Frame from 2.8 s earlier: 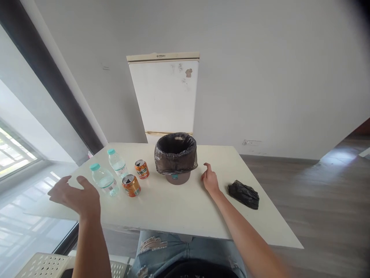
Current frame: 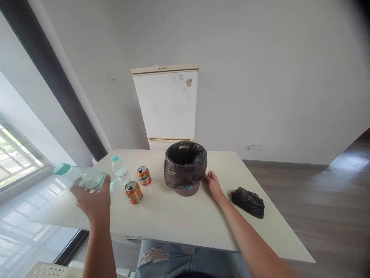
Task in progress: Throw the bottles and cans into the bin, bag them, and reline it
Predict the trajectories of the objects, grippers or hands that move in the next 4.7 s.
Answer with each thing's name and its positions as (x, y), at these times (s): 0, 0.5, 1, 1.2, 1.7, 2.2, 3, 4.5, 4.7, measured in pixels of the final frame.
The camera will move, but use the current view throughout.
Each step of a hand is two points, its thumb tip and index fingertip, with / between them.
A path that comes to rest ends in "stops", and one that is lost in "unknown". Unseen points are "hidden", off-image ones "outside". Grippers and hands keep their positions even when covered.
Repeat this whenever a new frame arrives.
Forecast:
clear bottle with teal cap: (83, 178) (157, 128) (190, 150) (192, 150) (193, 153) (195, 154) (193, 155) stops
clear bottle with teal cap: (121, 171) (121, 171) (121, 171) (121, 171) (121, 171) (121, 171) (121, 171) (119, 152) (155, 126)
left hand: (113, 175)/(83, 177) (171, 133)/(158, 122) (195, 156)/(193, 145) (194, 160)/(194, 149) (196, 162)/(194, 154) (198, 159)/(196, 157) (194, 161)/(194, 152) (134, 137)/(126, 135) (147, 114)/(149, 113)

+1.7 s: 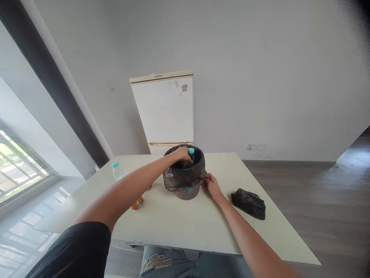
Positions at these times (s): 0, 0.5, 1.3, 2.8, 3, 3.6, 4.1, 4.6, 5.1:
clear bottle with teal cap: (119, 173) (119, 173) (119, 173) (118, 158) (150, 133) (179, 156) (179, 160) stops
left hand: (194, 165)/(192, 158) (196, 162)/(194, 160) (192, 165)/(192, 156) (133, 143)/(125, 142) (143, 121)/(146, 120) (178, 148)/(184, 148) (179, 159)/(184, 157) (146, 170)/(148, 154) (133, 199)/(133, 183)

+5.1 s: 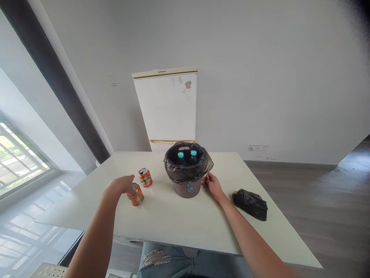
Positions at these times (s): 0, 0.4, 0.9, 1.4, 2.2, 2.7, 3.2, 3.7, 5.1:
orange soda can: (136, 195) (136, 194) (160, 151) (197, 158) hidden hidden hidden hidden hidden
orange soda can: (145, 178) (145, 178) (145, 178) (145, 178) (145, 178) (145, 178) (150, 155) (190, 153) (184, 161)
left hand: (134, 196)/(134, 180) (134, 199)/(135, 190) (159, 156)/(158, 147) (187, 164)/(196, 159) (185, 164)/(192, 160) (151, 172)/(150, 160) (151, 159)/(150, 152) (189, 158)/(192, 149) unknown
right hand: (206, 180)/(209, 180) (205, 181)/(209, 180) (205, 180)/(209, 181) (206, 181)/(208, 180) (206, 182)/(208, 181) (206, 182)/(209, 181) (206, 182)/(208, 181) (206, 182)/(207, 181) (205, 175)/(210, 165)

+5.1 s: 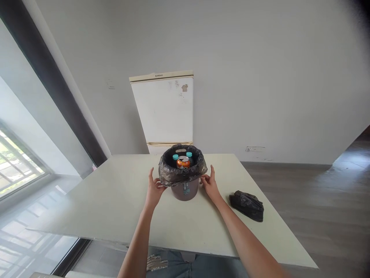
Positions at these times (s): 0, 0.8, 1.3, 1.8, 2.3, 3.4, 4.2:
translucent black bin liner: (183, 168) (183, 167) (183, 166) (183, 159) (185, 160) (185, 155) (182, 154)
right hand: (201, 177)/(207, 167) (203, 176)/(208, 163) (212, 165)/(212, 157) (221, 153)/(232, 144) (202, 161)/(200, 154) (208, 141)/(213, 137) (224, 146)/(219, 146)

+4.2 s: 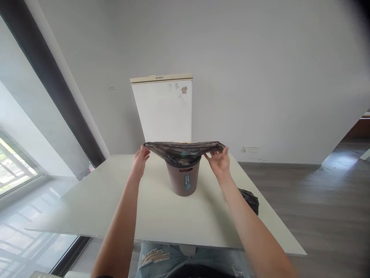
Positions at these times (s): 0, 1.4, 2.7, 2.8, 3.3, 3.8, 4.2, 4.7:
translucent black bin liner: (184, 152) (184, 152) (180, 157) (180, 157) (184, 154) (182, 154) (182, 156) (175, 155)
left hand: (143, 145)/(150, 149) (183, 142)/(185, 137) (180, 146)/(182, 150) (182, 149)/(181, 154) (169, 145)/(171, 142) (160, 147)/(160, 145) (179, 140)/(179, 137) (159, 143)/(161, 141)
right hand: (223, 145)/(218, 145) (184, 142)/(186, 146) (185, 151)/(180, 144) (183, 151)/(180, 146) (195, 147)/(195, 151) (204, 149)/(204, 154) (177, 142)/(182, 147) (175, 135)/(181, 142)

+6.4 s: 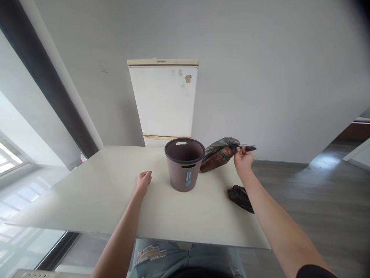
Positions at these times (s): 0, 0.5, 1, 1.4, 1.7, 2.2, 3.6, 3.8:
crumpled black plastic bag: (240, 198) (240, 198) (240, 198) (243, 203) (225, 181) (201, 196) (205, 254) (204, 250)
translucent black bin liner: (219, 154) (221, 161) (222, 166) stops
left hand: (152, 172)/(145, 178) (153, 172)/(146, 178) (153, 172)/(146, 178) (154, 171)/(147, 178) (166, 174)/(165, 183) (180, 185)/(179, 183) (195, 227)/(195, 235) (184, 229)/(181, 234)

